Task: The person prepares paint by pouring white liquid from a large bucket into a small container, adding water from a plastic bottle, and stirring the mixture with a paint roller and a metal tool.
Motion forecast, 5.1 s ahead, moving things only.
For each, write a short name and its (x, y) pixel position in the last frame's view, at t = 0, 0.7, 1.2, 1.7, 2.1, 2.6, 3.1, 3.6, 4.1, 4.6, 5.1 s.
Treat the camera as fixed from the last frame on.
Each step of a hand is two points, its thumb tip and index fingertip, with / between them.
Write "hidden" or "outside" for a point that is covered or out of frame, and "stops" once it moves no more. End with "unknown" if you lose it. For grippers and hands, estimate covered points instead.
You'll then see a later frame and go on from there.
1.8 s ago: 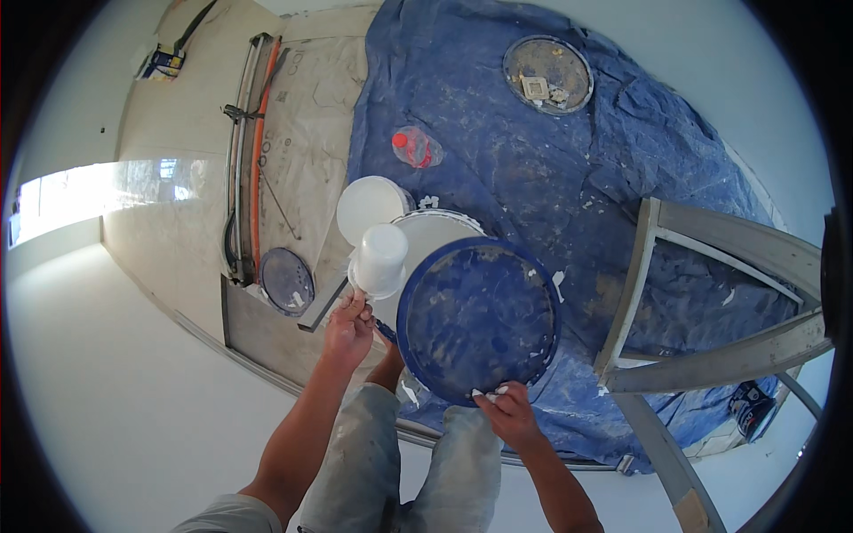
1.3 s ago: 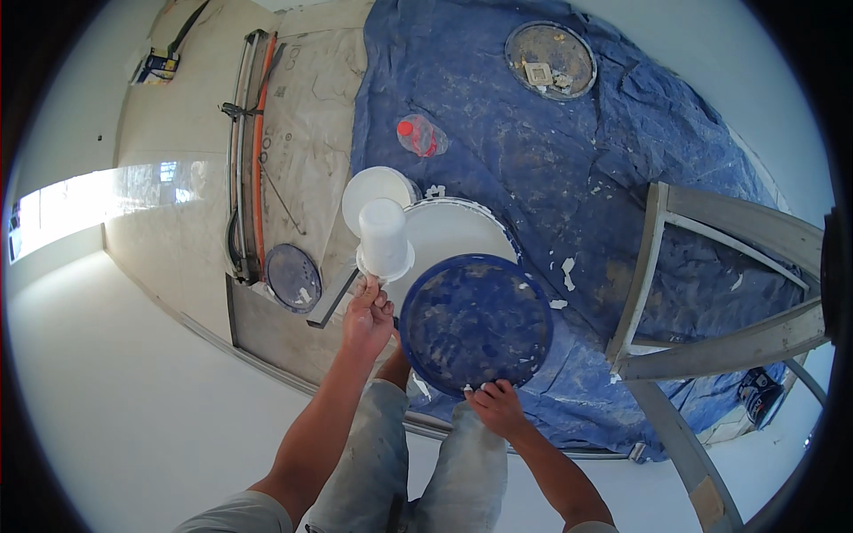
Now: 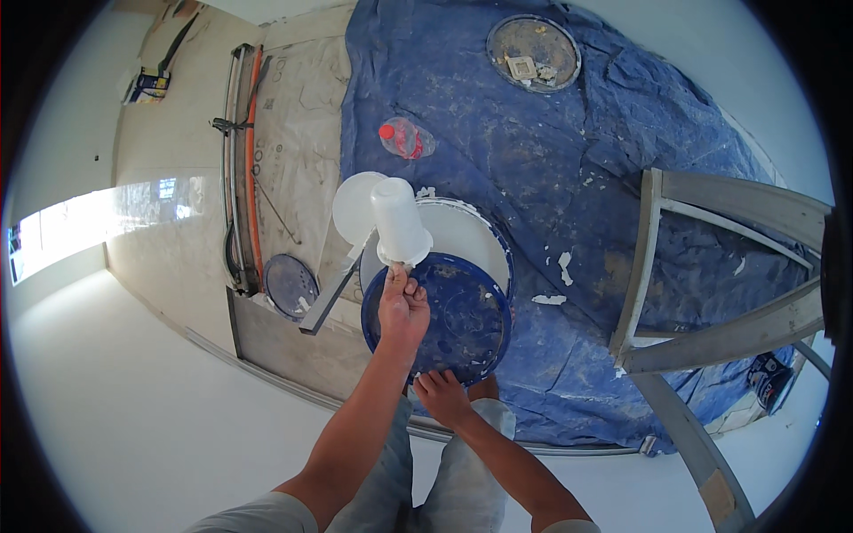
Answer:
paint-coated white plastic cup: (400, 221) (422, 220) stops
clear plastic bottle with red label: (408, 139) (408, 139) (408, 139) (408, 139) (408, 139) (408, 139) (361, 142) (175, 188) (148, 231) (243, 207) (298, 208)
red bottle cap: (386, 132) (386, 132) (386, 132) (386, 132) (386, 132) (386, 132) (322, 134) (222, 149) (99, 193) (337, 288) (372, 272)
left hand: (396, 263)/(400, 258) (406, 258)/(409, 257) (409, 259)/(405, 265) (402, 263)/(396, 276) (364, 337)/(364, 356) (296, 372)/(300, 379) (280, 294)/(280, 292) (234, 195)/(174, 139) (133, 281)/(155, 199) (237, 236)/(245, 179) (291, 228)/(306, 183)
right hand: (424, 390)/(420, 379) (421, 392)/(419, 384) (416, 390)/(415, 385) (411, 395)/(409, 386) (482, 352)/(486, 330) (396, 116)/(407, 86) (368, 139)/(362, 100) (157, 135)/(135, 101) (102, 219)/(58, 190) (320, 287)/(327, 269) (361, 264)/(370, 252)

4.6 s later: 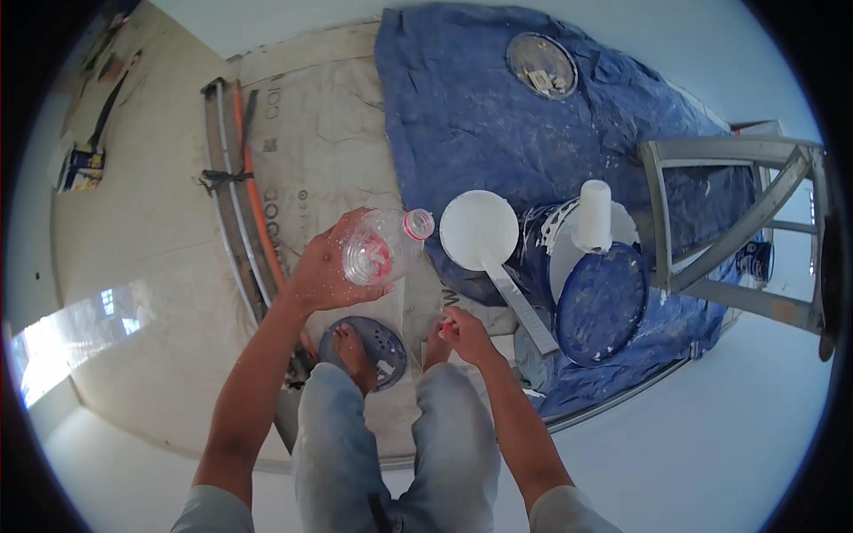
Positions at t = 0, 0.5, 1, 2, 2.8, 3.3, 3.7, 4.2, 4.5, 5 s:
clear plastic bottle with red label: (376, 249) (403, 248) (396, 237) (428, 232) (413, 236) (413, 230) (418, 227) (427, 193) (406, 168) (401, 169)
red bottle cap: (444, 328) (459, 300) stops
left hand: (390, 289)/(370, 210) (402, 272)/(406, 213) (397, 248)/(406, 198) (426, 238)/(438, 192) (421, 241)/(438, 200) (423, 232)/(423, 210) (425, 229)/(441, 196) (438, 205)/(445, 160) (431, 187)/(421, 135) (422, 188)/(410, 140)
right hand: (442, 330)/(442, 308) (463, 292)/(469, 276) (462, 213)/(460, 215) (491, 191)/(485, 202) (500, 196)/(497, 193) (502, 198)/(492, 196) (508, 204)/(501, 200) (489, 222)/(491, 223) (487, 231)/(490, 234) (486, 247)/(490, 225)

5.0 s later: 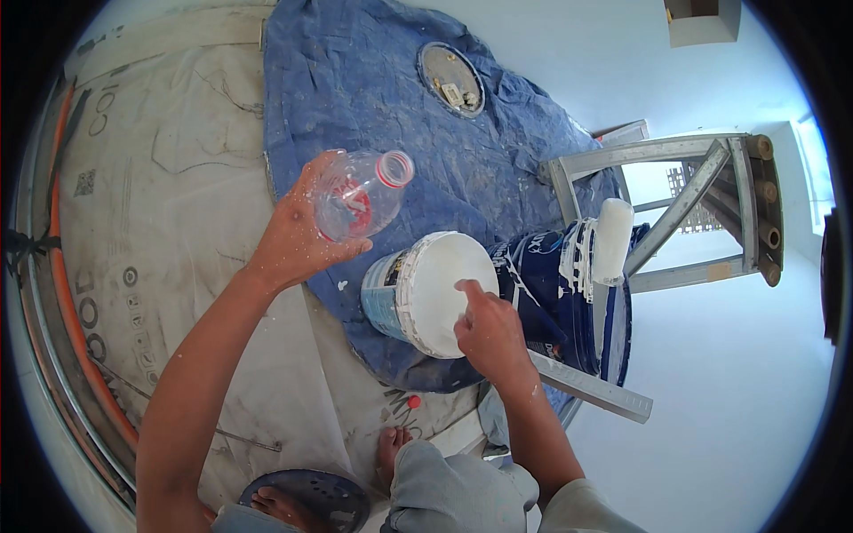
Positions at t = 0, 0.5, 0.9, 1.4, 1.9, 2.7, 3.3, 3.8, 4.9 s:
clear plastic bottle with red label: (353, 200) (370, 198) (395, 195) (421, 221) (435, 240) (433, 260) stops
grey metal stirring bar: (576, 381) (576, 381) (576, 381) (576, 381) (576, 381) (628, 304) (598, 326) (590, 323) (592, 319)
left hand: (368, 242)/(342, 150) (378, 241)/(355, 139) (373, 222)/(357, 134) (392, 213)/(363, 132) (383, 235)/(379, 137) (203, 216)/(176, 190) (210, 225)/(191, 207) (227, 225)/(212, 211) (251, 236)/(236, 219)
right hand: (468, 320)/(466, 287) (467, 331)/(461, 300) (464, 327)/(456, 303) (604, 379)/(625, 346) (572, 435)/(576, 409) (653, 256)/(649, 255) (605, 292)/(598, 288) (597, 288)/(590, 286) (588, 283)/(583, 286)

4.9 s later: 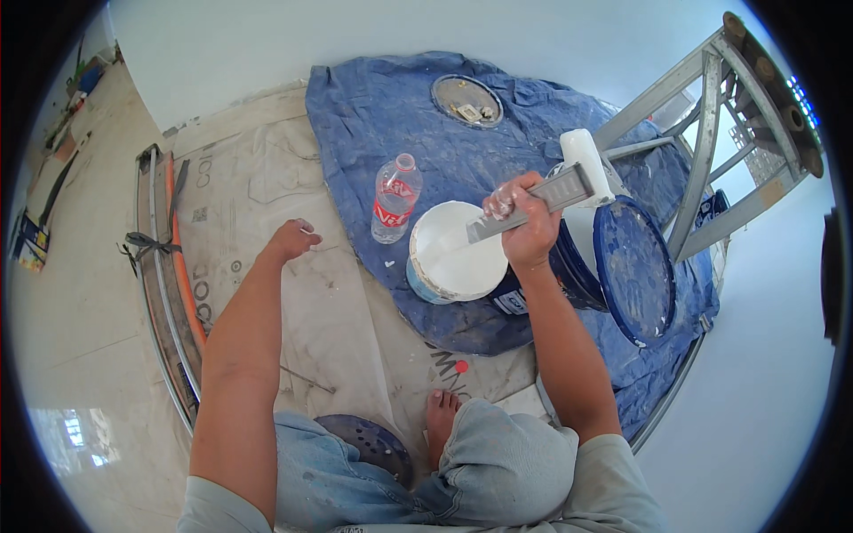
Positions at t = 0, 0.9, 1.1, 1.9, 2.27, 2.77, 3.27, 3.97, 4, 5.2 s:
clear plastic bottle with red label: (395, 200) (395, 194) (400, 185) (400, 198) (394, 220) (397, 218) (396, 216) (389, 210) (389, 210) (313, 181)
grey metal stirring bar: (520, 212) (511, 204) (535, 214) (548, 221) (550, 228) (557, 226) (554, 219) (560, 222) (562, 220) (551, 221)
left hand: (320, 238)/(311, 231) (405, 224)/(383, 167) (415, 206)/(386, 161) (380, 222)/(414, 165) (386, 240)/(421, 192) (383, 239)/(418, 197) (380, 238)/(415, 195) (378, 232)/(413, 189) (378, 232)/(414, 189) (323, 197)/(313, 161)
right hand: (521, 191)/(518, 195) (488, 202)/(484, 210) (517, 207)/(513, 214) (524, 213)/(523, 218) (541, 215)/(539, 215) (543, 210)/(539, 215) stops

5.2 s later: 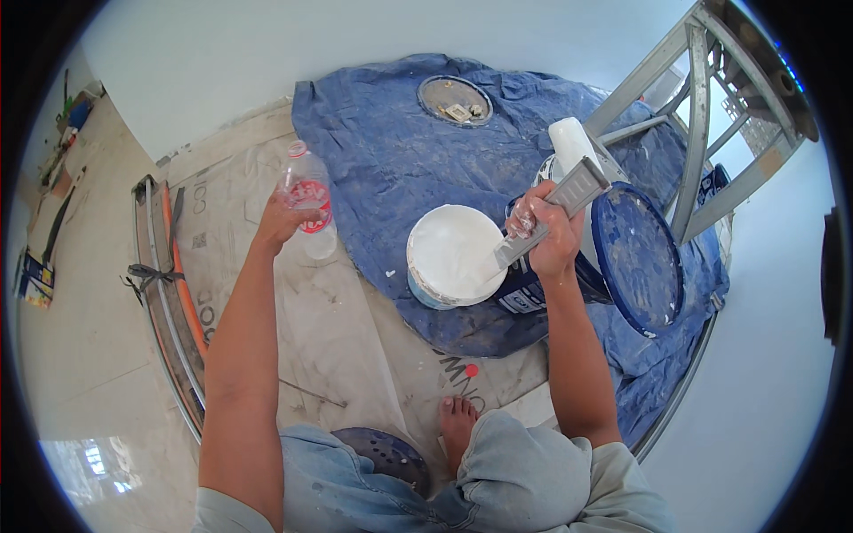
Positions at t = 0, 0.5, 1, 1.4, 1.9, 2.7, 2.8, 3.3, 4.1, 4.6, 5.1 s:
clear plastic bottle with red label: (309, 199) (297, 220) (300, 216) (298, 217) (303, 222) stops
grey metal stirring bar: (542, 221) (538, 229) (532, 225) (524, 223) (524, 225) (523, 232) (531, 230) (530, 228) (496, 216) (505, 197) (500, 216)
left hand: (321, 213)/(307, 178) (317, 227)/(291, 199) (326, 228)/(293, 196) (328, 230)/(284, 186) (326, 247)/(291, 199) (308, 274)/(296, 265) (309, 273)/(298, 264) (310, 275)/(302, 265) (292, 279)/(282, 273) (295, 272)/(296, 263) (300, 270)/(298, 262)
right hand: (539, 203)/(535, 207) (549, 201)/(544, 205) (551, 199)/(543, 201) (534, 204)/(532, 202) (530, 203)/(527, 204) (545, 201)/(540, 205) (551, 194)/(547, 199) (549, 194)/(544, 196) (482, 210)/(483, 206) (489, 199)/(489, 198) (488, 217)/(487, 216)

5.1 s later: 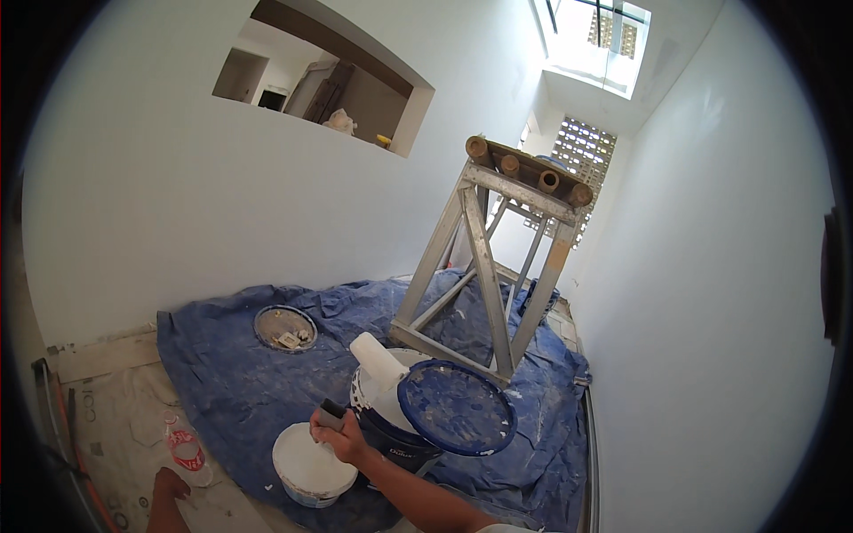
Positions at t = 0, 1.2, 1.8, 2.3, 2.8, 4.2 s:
right hand: (320, 425)/(319, 425) (318, 420)/(317, 420) (327, 421)/(326, 424) (316, 425)/(316, 427) (326, 415)/(324, 417) (338, 405)/(338, 408)

